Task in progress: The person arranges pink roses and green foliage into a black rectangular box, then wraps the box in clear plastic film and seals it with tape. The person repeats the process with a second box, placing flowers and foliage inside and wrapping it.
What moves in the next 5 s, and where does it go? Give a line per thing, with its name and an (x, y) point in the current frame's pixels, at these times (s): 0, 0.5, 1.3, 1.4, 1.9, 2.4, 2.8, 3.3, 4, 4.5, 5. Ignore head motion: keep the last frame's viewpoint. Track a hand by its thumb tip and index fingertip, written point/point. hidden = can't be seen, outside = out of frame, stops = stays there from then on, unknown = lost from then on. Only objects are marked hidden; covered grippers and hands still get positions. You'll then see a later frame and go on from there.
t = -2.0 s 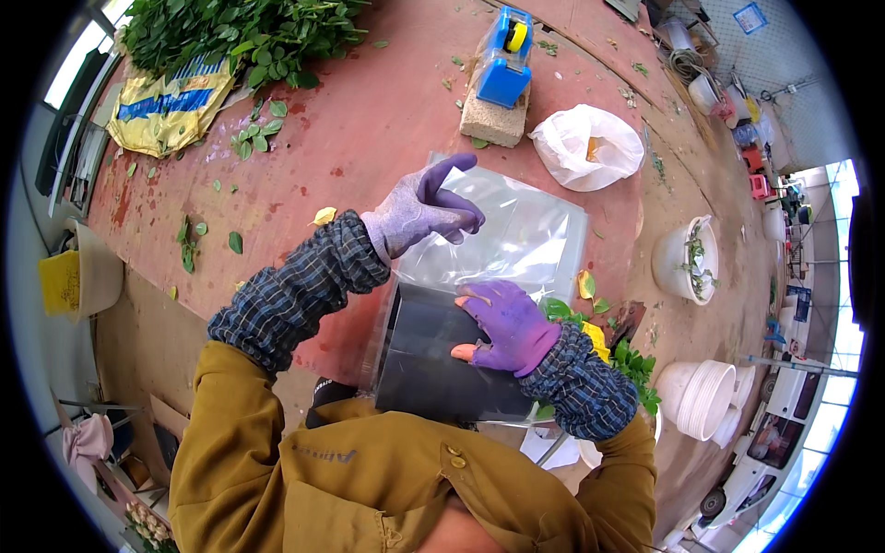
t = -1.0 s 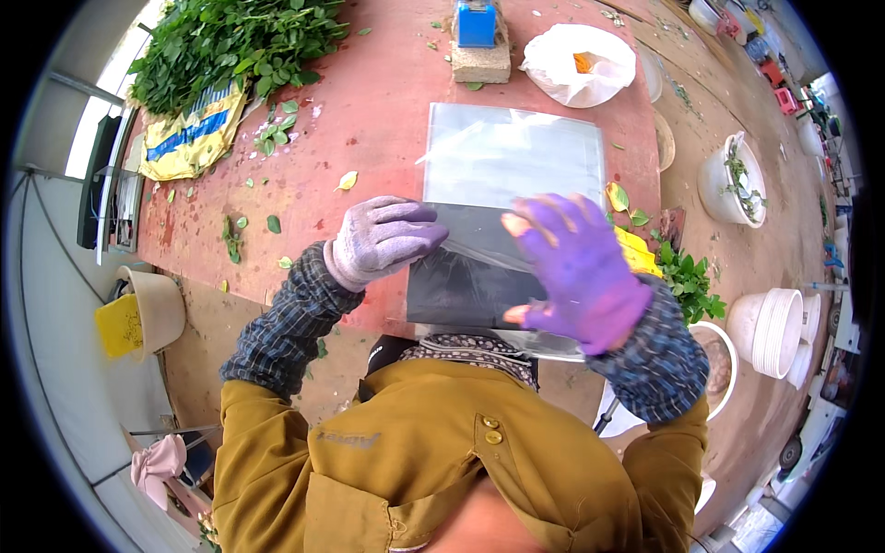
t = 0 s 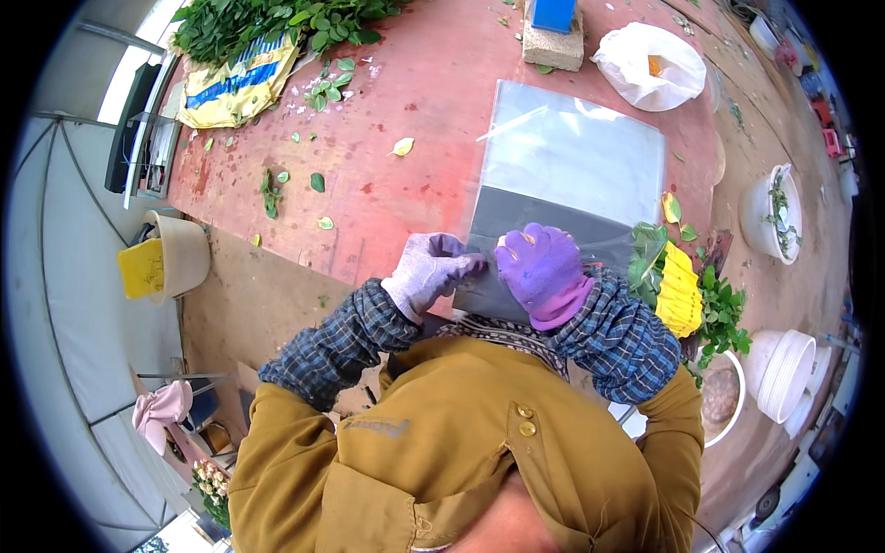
clear plastic film sheet: (539, 232) (551, 240) (561, 279) (563, 278) (550, 277) (558, 254) (563, 270) (559, 283) (541, 274) stops
strip of clear tape: hidden hidden hidden hidden (561, 18) (506, 245) (509, 283) hidden hidden hidden hidden
strip of clear tape: hidden hidden hidden hidden hidden hidden hidden hidden (581, 100) (610, 242) (611, 375)
left hand: (477, 260)/(467, 262) (472, 249)/(458, 260) (478, 276)/(469, 289) (478, 281)/(473, 291) (473, 278)/(466, 289) (488, 267)/(477, 280) (488, 273)/(482, 283) (447, 259)/(450, 264) (546, 18)/(566, 14) (561, 108)/(586, 113) (551, 195)/(564, 200)
right hand: (509, 262)/(511, 253) (507, 278)/(508, 251) (579, 5)/(587, 7) (571, 5)/(581, 8) (561, 21)/(559, 25) (524, 234)/(526, 247) (511, 302)/(515, 329) (603, 13)/(613, 18) (581, 114)/(581, 118) (645, 252)/(647, 265) (599, 381)/(596, 384)

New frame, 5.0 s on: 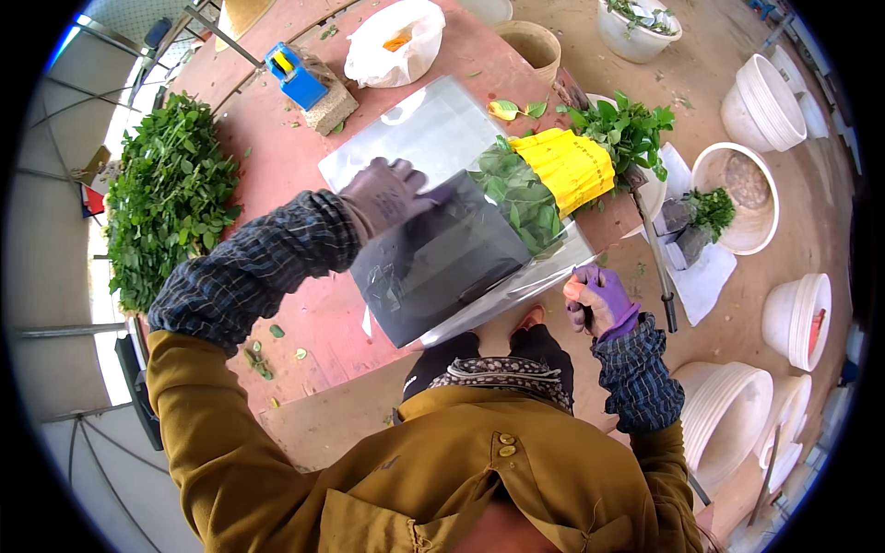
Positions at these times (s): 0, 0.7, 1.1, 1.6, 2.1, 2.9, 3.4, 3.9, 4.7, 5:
rose bouquet in black cardboard sleeve: (463, 246) (441, 198) (435, 157) (438, 180) (453, 251) (443, 261) (443, 261) (443, 261) (404, 167) (401, 178)
clear plastic film sheet: (449, 256) (417, 211) (416, 153) (421, 194) (445, 266) (432, 269) (432, 269) (432, 269) (392, 157) (395, 181)
strip of clear tape: (574, 270) (467, 128) (439, 143) (472, 200) hidden hidden hidden hidden hidden hidden
strip of clear tape: hidden hidden hidden hidden hidden (340, 121) (425, 212) (524, 324) (403, 140) (413, 196)
left hand: (394, 203)/(410, 195) (407, 186)/(396, 119) (431, 186)/(421, 177) (408, 157)/(404, 157) (427, 215)/(429, 215) (306, 104)/(312, 93) (395, 179)/(413, 167) (412, 249)/(431, 213) (394, 193)/(393, 174) (388, 182)/(388, 169)
right hand: (568, 284)/(572, 289) (466, 142)/(476, 149) (443, 156)/(446, 163) (470, 220)/(486, 234) (355, 82)/(359, 84) (350, 127)/(353, 132) (510, 226)/(521, 237) (535, 334)/(541, 341) (401, 156)/(402, 166) (409, 212)/(410, 220)

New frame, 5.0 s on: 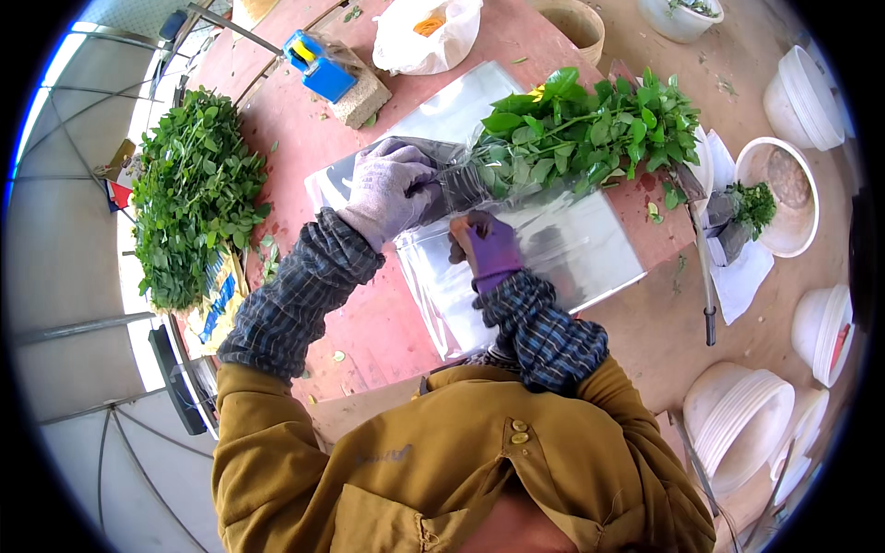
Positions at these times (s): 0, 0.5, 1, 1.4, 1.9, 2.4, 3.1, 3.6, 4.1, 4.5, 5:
rose bouquet in black cardboard sleeve: (442, 180) (413, 194) (306, 286) (169, 281) (88, 164) (801, 79) (819, 323) (769, 303) (774, 269) (759, 272) (753, 261)
clear plastic film sheet: (436, 180) (398, 208) (312, 297) (183, 282) (85, 169) (809, 88) (814, 322) (764, 307) (768, 276) (754, 279) (751, 267)
yellow folded support pad: (536, 94) (536, 94) (477, 176) (413, 160) hidden hidden hidden hidden hidden hidden hidden
left hand: (428, 188)/(428, 173) (369, 190)/(375, 173) (233, 303)/(248, 284) (140, 349)/(136, 315) (57, 249)/(63, 203) unknown
right hand: (452, 218)/(453, 225) (464, 250)/(471, 251) (524, 164)/(514, 110) (441, 136)/(441, 126) unknown

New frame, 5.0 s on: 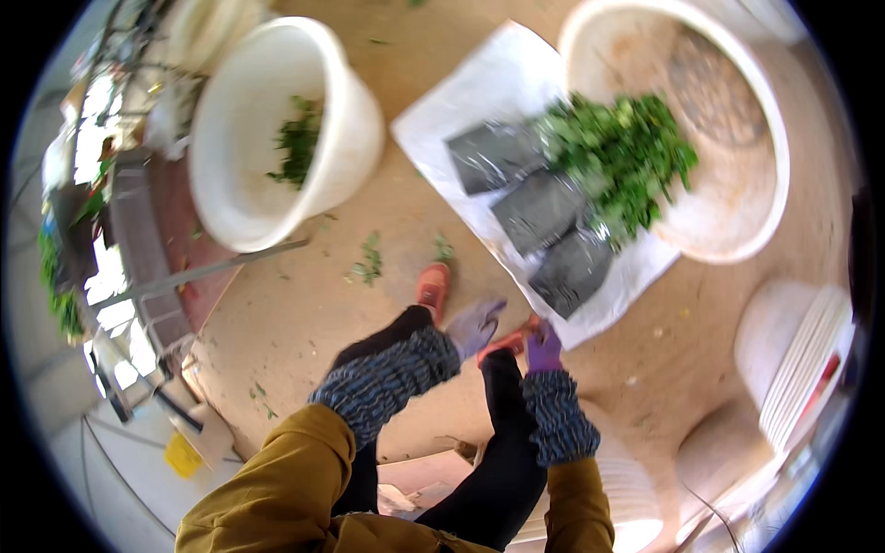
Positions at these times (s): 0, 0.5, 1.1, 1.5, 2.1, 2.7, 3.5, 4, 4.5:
black corrugated cardboard sheet: hidden hidden (116, 380) (116, 380) (116, 380) (124, 402) (123, 358) (119, 360) (125, 367)
left hand: (493, 320)/(502, 303) (287, 470)/(289, 461) (244, 480)/(245, 476) (274, 501)/(277, 498) (191, 456)/(192, 454) (155, 440)/(157, 435) (119, 373)/(122, 370) (125, 389)/(123, 386) (146, 410)/(139, 409)

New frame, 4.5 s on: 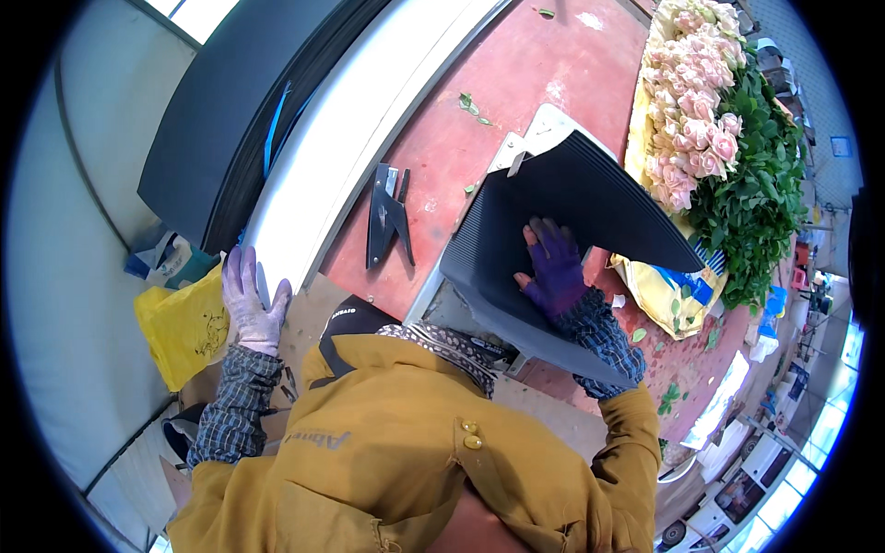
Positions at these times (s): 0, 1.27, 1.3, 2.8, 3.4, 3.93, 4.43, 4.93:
black corrugated cardboard sheet: (532, 256) (542, 216) (545, 217) (552, 274) stops
long white paper strip: (353, 118) (264, 192) (248, 152) (699, 171) (583, 72) (603, 70) outside (559, 21)
small bunch of pink roses: hidden hidden hidden hidden hidden (718, 190) (808, 206) hidden
left hand: (282, 283)/(246, 246) (178, 370)/(161, 357) (166, 369)/(149, 360) (473, 233)/(467, 227) (496, 281)/(526, 264) (479, 291)/(507, 292) stops
right hand: (522, 277)/(531, 229) (511, 252)/(500, 232) (513, 253)/(502, 232) (517, 227)/(514, 194) (541, 251)/(534, 236) (729, 169)/(732, 151) (783, 188)/(787, 174) unknown

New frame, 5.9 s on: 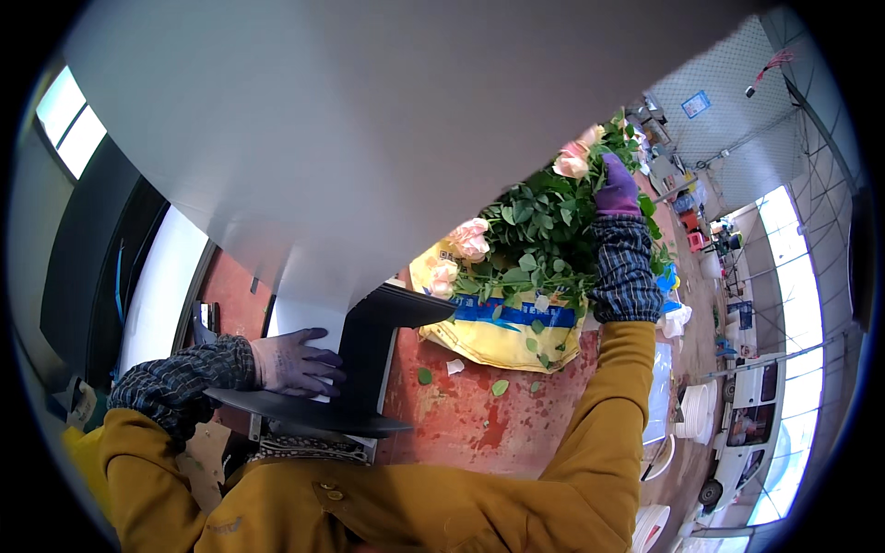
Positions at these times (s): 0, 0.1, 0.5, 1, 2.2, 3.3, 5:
long white paper strip: (332, 152) (324, 142) (236, 144) (476, 206) (445, 275) stops
small bunch of pink roses: (588, 159) (641, 170) (754, 295) (431, 366) (328, 365) (330, 360) (333, 360)
left hand: (314, 393)/(337, 393) (312, 393)/(335, 392) (313, 390)/(334, 388) (313, 359)/(326, 353) (257, 380)/(281, 382) (281, 384)/(309, 388) (284, 374)/(311, 363)
right hand: (589, 171)/(593, 151) (649, 174)/(637, 154) (760, 291)/(759, 266) (448, 380)/(438, 354) (354, 383)/(338, 349) (340, 358)/(330, 324) (363, 340)/(355, 322)

